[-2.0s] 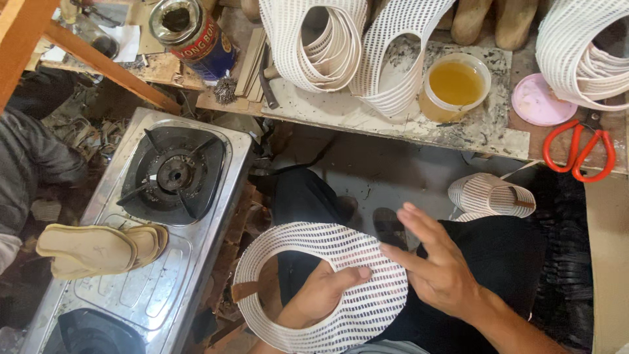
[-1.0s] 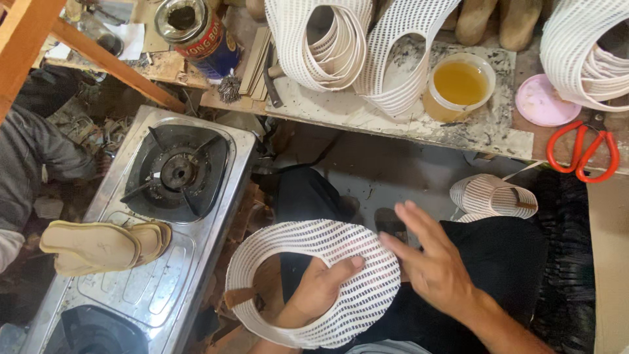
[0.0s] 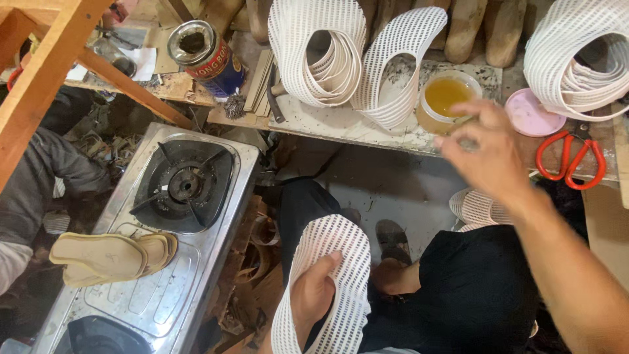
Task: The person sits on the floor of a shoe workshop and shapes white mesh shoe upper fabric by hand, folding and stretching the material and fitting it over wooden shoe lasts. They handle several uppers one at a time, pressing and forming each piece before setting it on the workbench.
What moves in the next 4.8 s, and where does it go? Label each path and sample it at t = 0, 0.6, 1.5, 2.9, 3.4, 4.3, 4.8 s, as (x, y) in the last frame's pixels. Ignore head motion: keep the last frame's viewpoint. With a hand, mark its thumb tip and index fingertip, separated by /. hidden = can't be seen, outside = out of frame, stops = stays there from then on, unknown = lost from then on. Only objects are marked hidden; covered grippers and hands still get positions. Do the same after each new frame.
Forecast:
white mesh shoe upper: (324, 283) (349, 293) (337, 287) (349, 276) (346, 281) (347, 275) (338, 271)
left hand: (333, 255)/(356, 263) (368, 282)/(391, 260) (351, 262)/(366, 254) (368, 264)/(385, 266) (369, 275)/(380, 262) (363, 256)/(379, 269) (355, 256)/(366, 268)
right hand: (437, 145)/(448, 144) (406, 259)/(389, 245) (407, 266)/(385, 257) (399, 257)/(385, 238) (412, 265)/(392, 254) (386, 271)/(380, 231) (428, 127)/(447, 93)

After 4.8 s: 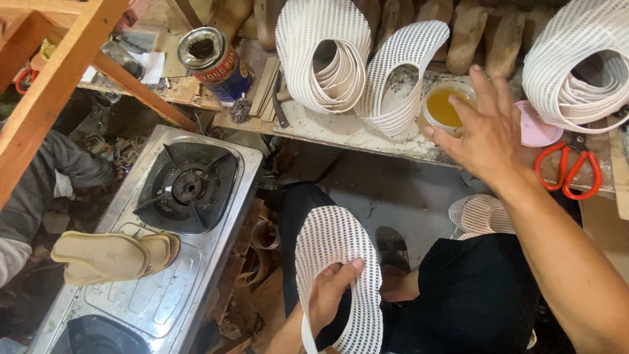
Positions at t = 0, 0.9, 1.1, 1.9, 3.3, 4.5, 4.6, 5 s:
white mesh shoe upper: (339, 275) (354, 276) (355, 278) (340, 272) (336, 271) (337, 269) (333, 266) (332, 273)
left hand: (356, 261)/(366, 273) (374, 260)/(390, 267) (376, 262)/(391, 269) (355, 246)/(369, 260) (354, 262)/(365, 266) (366, 256)/(376, 257) (361, 252)/(372, 254) (362, 251)/(371, 251)
right hand: (430, 135)/(449, 103) (411, 262)/(391, 246) (413, 264)/(391, 251) (399, 274)/(383, 270) (437, 142)/(453, 109) (406, 273)/(387, 263) (393, 283)/(375, 276) (381, 279)/(385, 231)

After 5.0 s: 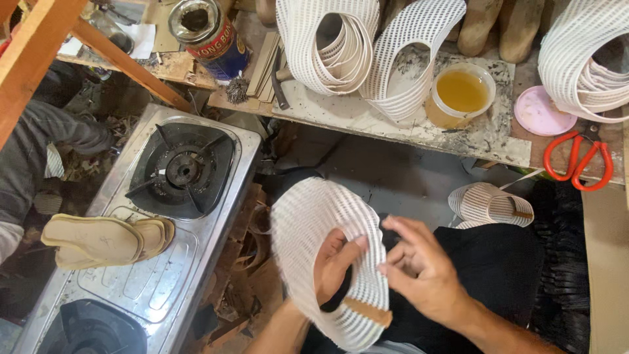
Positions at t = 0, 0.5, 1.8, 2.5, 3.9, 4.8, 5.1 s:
white mesh shoe upper: (331, 261) (310, 289) (345, 257) (344, 274) (304, 262) (536, 284) (518, 253)
left hand: (362, 240)/(371, 240) (345, 250)/(344, 257) (369, 244)/(374, 237) (370, 238)/(375, 236) (363, 240)/(374, 240) (302, 199)/(305, 193) (309, 202)/(315, 192)
right hand: (382, 269)/(387, 219) (436, 127)/(447, 105) (406, 277)/(387, 266) (402, 286)/(383, 283) (376, 319)/(411, 254) (547, 323)/(593, 320) (519, 260)/(555, 270)

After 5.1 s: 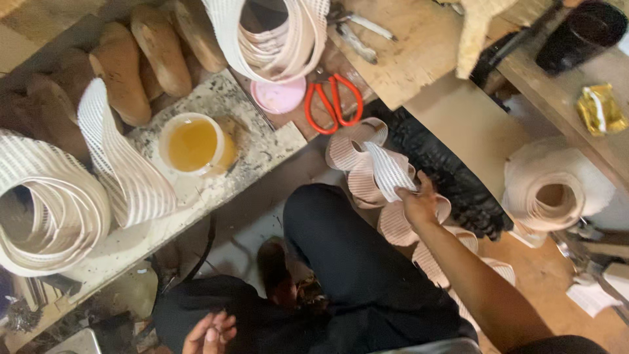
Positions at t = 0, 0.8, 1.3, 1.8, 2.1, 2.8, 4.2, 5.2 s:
white mesh shoe upper: (391, 171) (364, 155) (348, 146) stops
white mesh shoe upper: (120, 162) (120, 162) (120, 162) (120, 162) (121, 167) (231, 265) (324, 275) (261, 345)
right hand: (393, 182)/(420, 161) (326, 141)/(349, 131) (344, 208)/(356, 188) (385, 206)/(394, 178) (402, 188)/(409, 156) (301, 258)/(302, 198) (364, 246)/(360, 209) (218, 172)/(205, 140)

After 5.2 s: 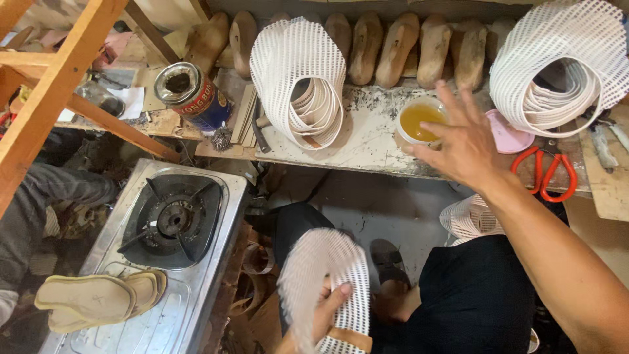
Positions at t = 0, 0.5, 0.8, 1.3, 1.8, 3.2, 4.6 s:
white mesh shoe upper: (324, 292) (300, 289) (324, 281) (328, 271) (331, 272) (324, 301) (347, 308)
left hand: (347, 283)/(350, 290) (348, 262)/(359, 273) (364, 265)/(377, 270) (366, 270)/(379, 272) (358, 262)/(364, 268) (346, 268)/(347, 256) (347, 267)/(355, 256)
right hand: (412, 152)/(423, 125) (403, 266)/(397, 237) (392, 291)/(377, 270) (399, 297)/(381, 286) (395, 299)/(377, 287) (407, 244)/(402, 231) (399, 282)/(382, 282)

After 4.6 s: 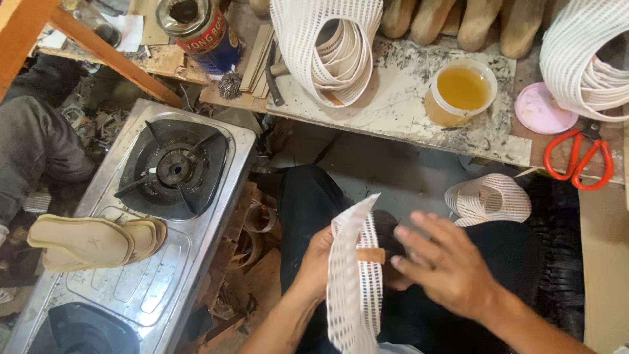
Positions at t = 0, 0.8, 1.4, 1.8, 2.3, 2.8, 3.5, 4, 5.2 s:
white mesh shoe upper: (354, 275) (305, 267) (322, 272) (365, 283) (353, 273) (327, 274) (338, 266) (358, 273) (329, 273)
left hand: (357, 235)/(366, 225) (333, 244)/(338, 250) (370, 236)/(387, 242) (371, 241)/(380, 233) (353, 228)/(358, 220) (349, 217)/(355, 202) (339, 217)/(349, 204) (363, 228)/(376, 215) (334, 220)/(347, 220)
right hand: (410, 256)/(395, 254) (451, 127)/(468, 100) (410, 255)/(391, 240) (413, 260)/(396, 248) (404, 260)/(388, 252) (404, 215)/(401, 180) (436, 162)/(441, 155) (404, 245)/(383, 227) (439, 118)/(457, 86)

